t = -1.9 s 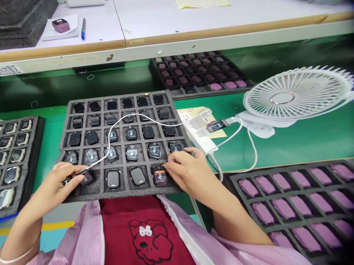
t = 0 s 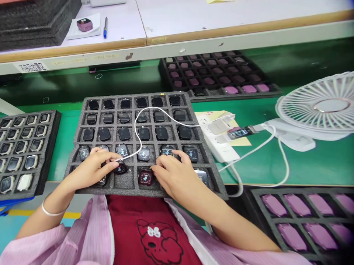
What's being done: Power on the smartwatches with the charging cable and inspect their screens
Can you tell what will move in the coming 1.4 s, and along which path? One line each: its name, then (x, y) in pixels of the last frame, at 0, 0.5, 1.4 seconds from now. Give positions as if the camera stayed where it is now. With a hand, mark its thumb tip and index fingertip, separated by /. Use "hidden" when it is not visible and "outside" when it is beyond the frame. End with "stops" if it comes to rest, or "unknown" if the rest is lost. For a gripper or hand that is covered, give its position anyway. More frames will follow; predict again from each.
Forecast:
dark smartwatch: (120, 168) (122, 179) (122, 180)
left hand: (120, 167)/(124, 165) (125, 171)/(127, 177) (125, 172)/(128, 174)

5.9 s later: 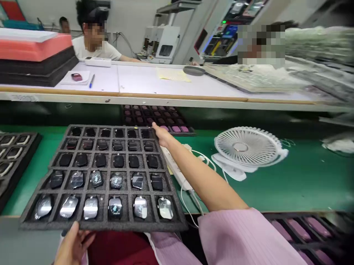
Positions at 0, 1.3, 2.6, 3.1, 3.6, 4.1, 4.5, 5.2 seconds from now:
dark foam tray of smartwatches: (108, 169) (78, 194) (100, 174) (100, 162) stops
dark smartwatch: (165, 208) (165, 208) (165, 208) (117, 158) (85, 126) (97, 144) (95, 146) (99, 149)
dark smartwatch: (141, 207) (141, 207) (141, 207) (141, 207) (97, 136) (108, 144) (108, 146) (111, 148)
left hand: (82, 217)/(87, 219) outside/(61, 254) (55, 145)/(57, 147) (75, 136)/(70, 135) (83, 119)/(80, 121) (96, 139)/(93, 130) (92, 141)/(90, 132) (95, 142)/(93, 133)
right hand: (150, 121)/(145, 129) (123, 124)/(115, 131) unknown

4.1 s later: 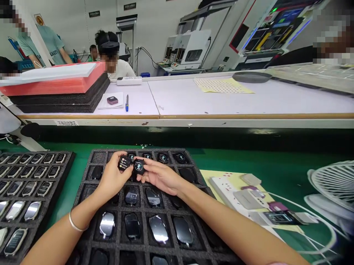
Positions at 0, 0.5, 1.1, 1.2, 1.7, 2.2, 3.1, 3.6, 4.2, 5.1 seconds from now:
dark smartwatch: (124, 163) (124, 163) (127, 167) (128, 167) (128, 167) (128, 168) (128, 168) (128, 168) (128, 168) (132, 165)
left hand: (131, 166)/(127, 154) (128, 168)/(124, 156) (132, 172)/(128, 159) (132, 171)/(129, 159) (132, 172)/(130, 161) (133, 172)/(130, 161) (133, 172)/(130, 161) (133, 172)/(131, 161) (134, 171)/(131, 160) (136, 168)/(133, 157)
right hand: (142, 165)/(134, 159) (142, 170)/(134, 159) (147, 173)/(134, 160) (148, 173)/(134, 160) (148, 174)/(134, 162) (148, 175)/(135, 162) (149, 175)/(135, 162) (149, 175)/(136, 162) (149, 175)/(135, 162) (146, 169)/(142, 158)

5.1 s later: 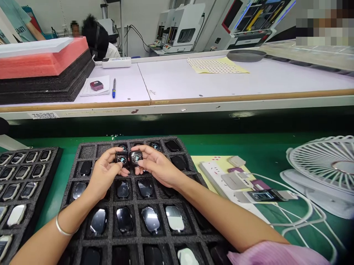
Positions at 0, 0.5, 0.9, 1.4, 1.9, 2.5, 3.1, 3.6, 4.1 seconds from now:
dark smartwatch: (136, 158) (136, 159) (136, 159) (138, 156) (139, 156) (139, 157) (138, 157) (133, 162) (161, 226)
right hand: (136, 162)/(132, 150) (134, 163)/(132, 152) (135, 164)/(132, 152) (136, 166)/(134, 149) (135, 159)/(134, 150) (137, 162)/(133, 151) (137, 163)/(133, 150) (136, 179)/(127, 152) (169, 249)/(146, 203)

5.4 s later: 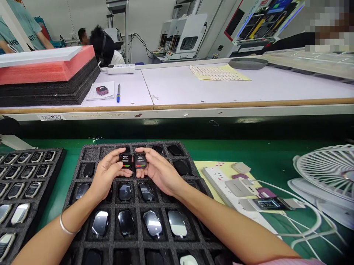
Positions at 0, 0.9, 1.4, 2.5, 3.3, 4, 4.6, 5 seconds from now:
dark smartwatch: (126, 160) (124, 159) (124, 160) (123, 160) (129, 163) (130, 162) (126, 111) (126, 74)
dark smartwatch: (141, 160) (140, 159) (140, 160) (142, 158) (144, 159) (150, 158) (160, 104) (165, 66)
left hand: (125, 161)/(125, 150) (130, 168)/(124, 149) (131, 170)/(125, 150) (130, 167)/(124, 150) (129, 166)/(129, 153) (127, 167)/(130, 149) (122, 112)/(123, 87) (121, 74)/(123, 43)
right hand: (144, 154)/(136, 151) (141, 168)/(136, 150) (142, 170)/(136, 151) (141, 166)/(137, 149) (140, 165)/(139, 151) (157, 150)/(143, 147) (179, 80)/(150, 85) (191, 26)/(158, 37)

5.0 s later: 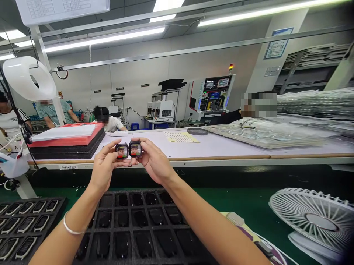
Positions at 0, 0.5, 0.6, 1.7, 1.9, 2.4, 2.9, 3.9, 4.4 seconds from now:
dark smartwatch: (122, 151) (119, 129) (119, 128) (116, 152) (116, 167) (118, 211) (119, 216) (121, 215) hidden
dark smartwatch: (135, 149) (132, 128) (132, 127) (129, 151) (130, 167) (132, 209) (132, 214) (134, 213) hidden
left hand: (120, 153)/(121, 140) (123, 137)/(118, 117) (124, 135)/(118, 115) (123, 159)/(116, 140) (123, 177)/(117, 157) (125, 220)/(120, 201) (125, 222)/(121, 207) (123, 221)/(122, 206) unknown
right hand: (139, 142)/(132, 140) (132, 133)/(130, 119) (132, 133)/(129, 118) (130, 160)/(125, 143) (130, 177)/(126, 158) (133, 217)/(127, 200) (133, 218)/(127, 205) (134, 220)/(130, 205) unknown

